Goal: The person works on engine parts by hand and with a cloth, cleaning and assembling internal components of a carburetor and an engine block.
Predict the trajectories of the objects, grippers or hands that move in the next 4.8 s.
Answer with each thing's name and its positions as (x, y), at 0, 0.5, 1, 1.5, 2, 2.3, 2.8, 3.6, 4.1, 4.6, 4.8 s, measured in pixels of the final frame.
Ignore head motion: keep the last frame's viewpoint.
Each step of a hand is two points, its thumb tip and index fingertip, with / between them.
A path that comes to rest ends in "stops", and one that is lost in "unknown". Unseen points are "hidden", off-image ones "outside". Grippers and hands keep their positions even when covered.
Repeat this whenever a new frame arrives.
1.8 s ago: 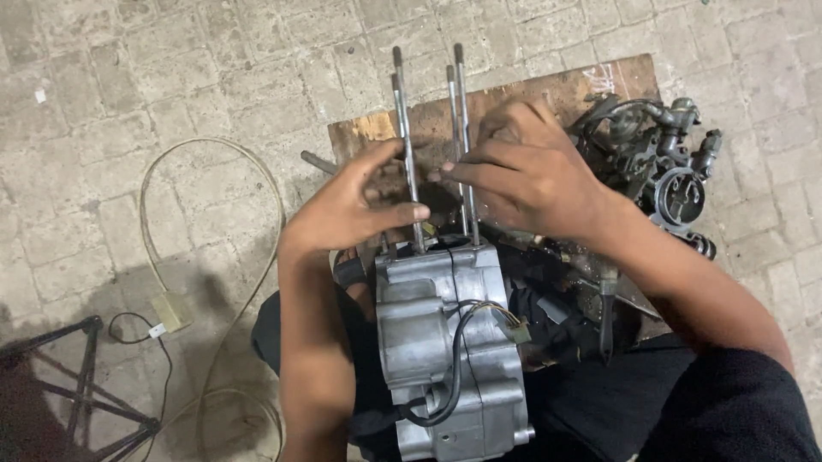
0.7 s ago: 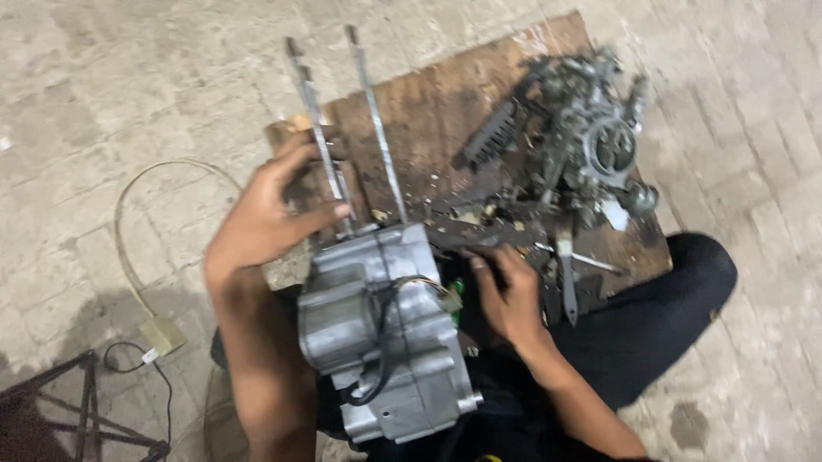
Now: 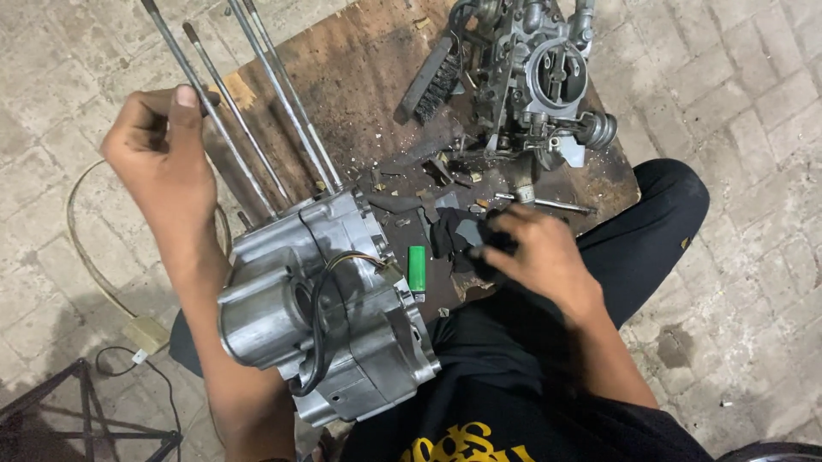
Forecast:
black cloth: (470, 241) (482, 210) (473, 197) (463, 159) (444, 99) (437, 66) (347, 35) (196, 148) (233, 146) (200, 85) (212, 78)
left hand: (186, 85)/(196, 123) (183, 94)/(183, 100) (162, 98)/(167, 105) (154, 100)/(166, 108) (128, 102)/(157, 113) (118, 106)/(152, 116) (115, 114)/(141, 123) (139, 142)/(93, 109) (133, 162)/(131, 124) (145, 160)/(142, 127) (142, 159)/(141, 124)
right hand: (474, 253)/(488, 225) (504, 216)/(520, 165) (535, 167)/(536, 152) (498, 173)/(511, 124) (548, 20)/(569, 23) outside outside (236, 177)/(292, 181) (218, 145)/(261, 153) (173, 29)/outside (194, 65)/(244, 65)

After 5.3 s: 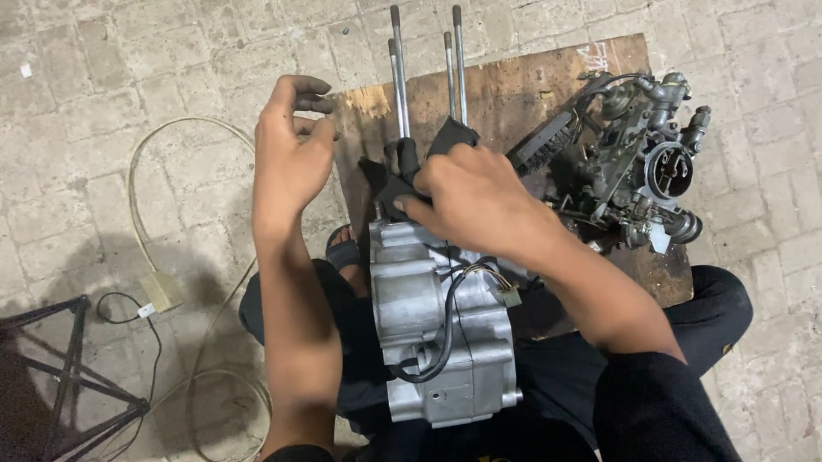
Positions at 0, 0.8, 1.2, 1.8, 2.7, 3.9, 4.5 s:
black cloth: (417, 167) (638, 64) (555, 133) (528, 113) stops
small strip of sandpaper: hidden hidden hidden (516, 200) (409, 204) (412, 206) (410, 186)
left hand: (328, 114)/(331, 90) (357, 102)/(354, 99) (369, 119)/(361, 131) (378, 120)/(371, 122) (410, 139)/(406, 124) (411, 137)/(403, 132) (411, 141)/(405, 137)
right hand: (405, 200)/(437, 219) (821, 23)/(762, 62) (574, 167)/(570, 160) (542, 247)/(534, 219) (409, 201)/(436, 209) (415, 208)/(427, 205) (423, 189)/(422, 185)

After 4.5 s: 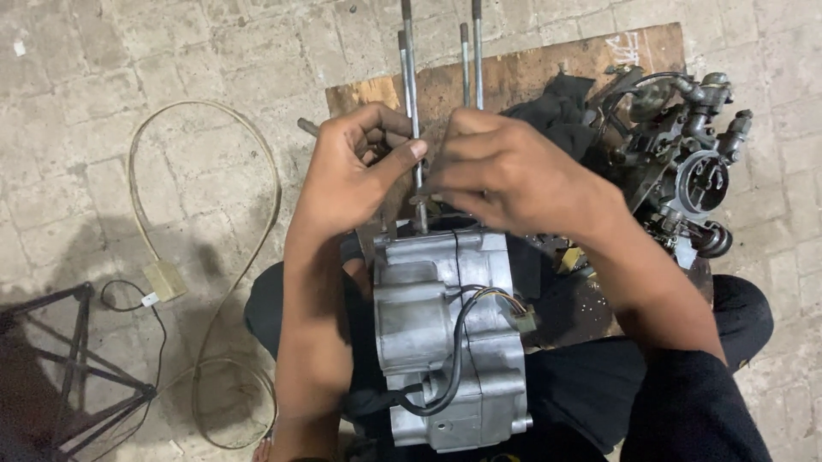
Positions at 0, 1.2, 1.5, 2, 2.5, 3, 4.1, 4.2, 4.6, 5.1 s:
small strip of sandpaper: (421, 196) (498, 202) (479, 202) (476, 192) (486, 134) (487, 158) (405, 79) (399, 64) (403, 69) (514, 112)
left hand: (423, 146)/(417, 141) (411, 113)/(422, 121) (410, 114)/(415, 109) (421, 109)/(402, 91) (424, 113)/(402, 90) (396, 112)/(401, 101) (418, 142)/(409, 174) (417, 142)/(408, 172) (414, 143)/(407, 173) (389, 110)/(396, 114)
right hand: (435, 201)/(434, 196) (487, 206)/(488, 201) (470, 218)/(482, 209) (482, 188)/(484, 202) (469, 134)/(494, 138) (485, 165)/(498, 161) (427, 73)/(406, 84) (425, 55)/(400, 64) (410, 62)/(394, 70) (530, 110)/(523, 98)

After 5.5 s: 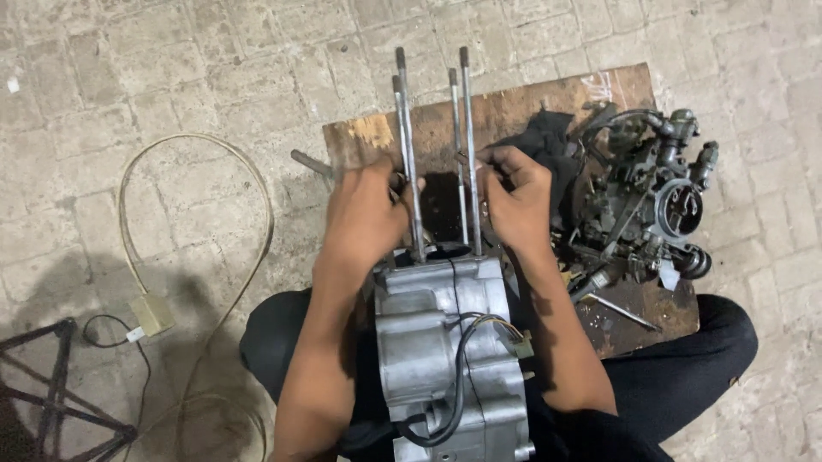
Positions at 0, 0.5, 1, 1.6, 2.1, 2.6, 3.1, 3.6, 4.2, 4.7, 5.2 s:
silver engine crankcase with long studs: (450, 352) (458, 352) (457, 354) (461, 357) (459, 352) (457, 351) (457, 352) (458, 352) (456, 355) (464, 355) (490, 374)
small strip of sandpaper: (467, 159) (469, 178) (471, 170) (419, 228) (415, 195) (410, 156) (405, 123) (411, 154) (416, 239) (443, 166) (498, 187)
left hand: (416, 188)/(405, 187) (417, 201)/(403, 186) (418, 202)/(402, 181) (396, 216)/(402, 167) (396, 217)/(404, 174) (404, 211)/(402, 198) (414, 206)/(402, 186) (407, 207)/(407, 207) (401, 214)/(398, 161) (451, 182)/(438, 158) (446, 193)/(454, 171)
right hand: (480, 159)/(473, 157) (472, 176)/(477, 181) (461, 167)/(473, 172) (418, 240)/(446, 220) (402, 203)/(438, 189) (401, 156)/(424, 151) (402, 128)/(428, 126) (406, 159)/(432, 153) (399, 246)/(434, 230) (445, 171)/(475, 168) (499, 188)/(519, 183)

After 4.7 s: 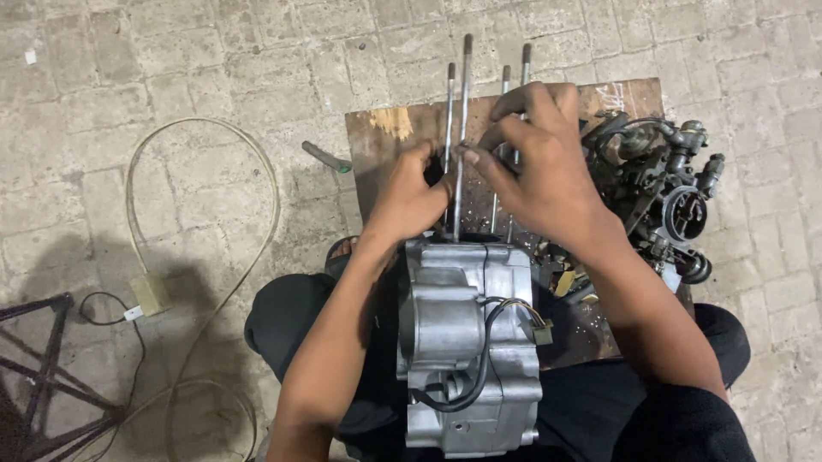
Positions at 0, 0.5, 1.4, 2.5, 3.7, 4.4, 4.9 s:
silver engine crankcase with long studs: (470, 336) (498, 353) (516, 357) (496, 371) (505, 385) (495, 388) (489, 392)
small strip of sandpaper: (462, 153) (517, 172) (510, 263) (492, 244) (489, 267) (485, 289) (481, 296)
left hand: (467, 171)/(455, 148) (462, 180)/(471, 160) (491, 211)/(471, 154) (480, 220)/(431, 149) (471, 176)/(484, 173) (477, 181)/(440, 150) (481, 182)/(492, 175)
right hand: (464, 157)/(492, 156) (519, 172)/(537, 169) (520, 276)/(517, 258) (498, 248)/(512, 245) (490, 276)/(509, 277) (480, 293)/(504, 302) (481, 304)/(522, 299)

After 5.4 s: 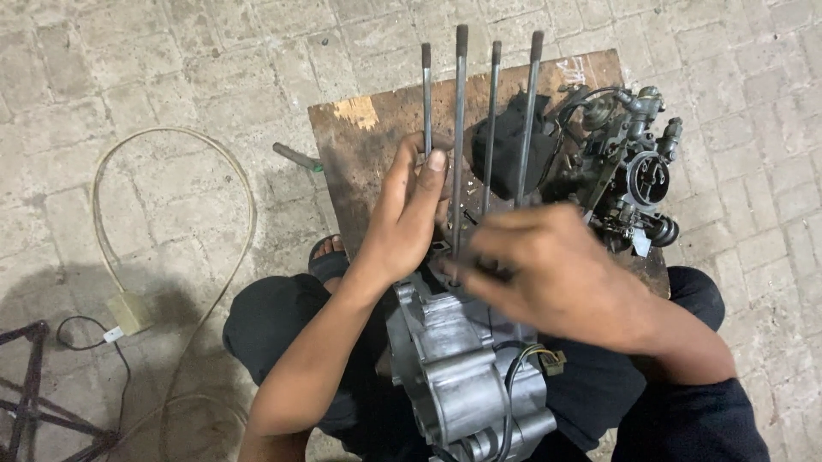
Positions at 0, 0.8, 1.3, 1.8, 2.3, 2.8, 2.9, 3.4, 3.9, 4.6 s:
silver engine crankcase with long studs: (467, 366) (436, 317) (428, 311) (419, 286) (452, 291) stops
small strip of sandpaper: (452, 266) (555, 256) (529, 282) (501, 312) (600, 286) (614, 265) (620, 267) (610, 245) (606, 232) (603, 256)
metal carburetor: (624, 167) (624, 167) (624, 167) (624, 167) (624, 167) (624, 167) (624, 167) (623, 178) (620, 175) (609, 193)
left hand: (439, 157)/(455, 151) (409, 125)/(425, 150) (418, 118)/(410, 117) (386, 93)/(384, 87) (379, 237)/(329, 186) (650, 370)/(638, 322) (641, 315)/(619, 267) (583, 243)/(588, 217) (586, 229)/(583, 221) (600, 261)/(593, 247)
right hand: (452, 268)/(467, 281) (550, 256)/(539, 255) (470, 369)/(485, 352) (501, 321)/(502, 332) (603, 288)/(598, 307) (613, 273)/(614, 264) (619, 274)/(622, 265) (606, 252)/(613, 238) (614, 241)/(606, 227) (608, 262)/(602, 252)

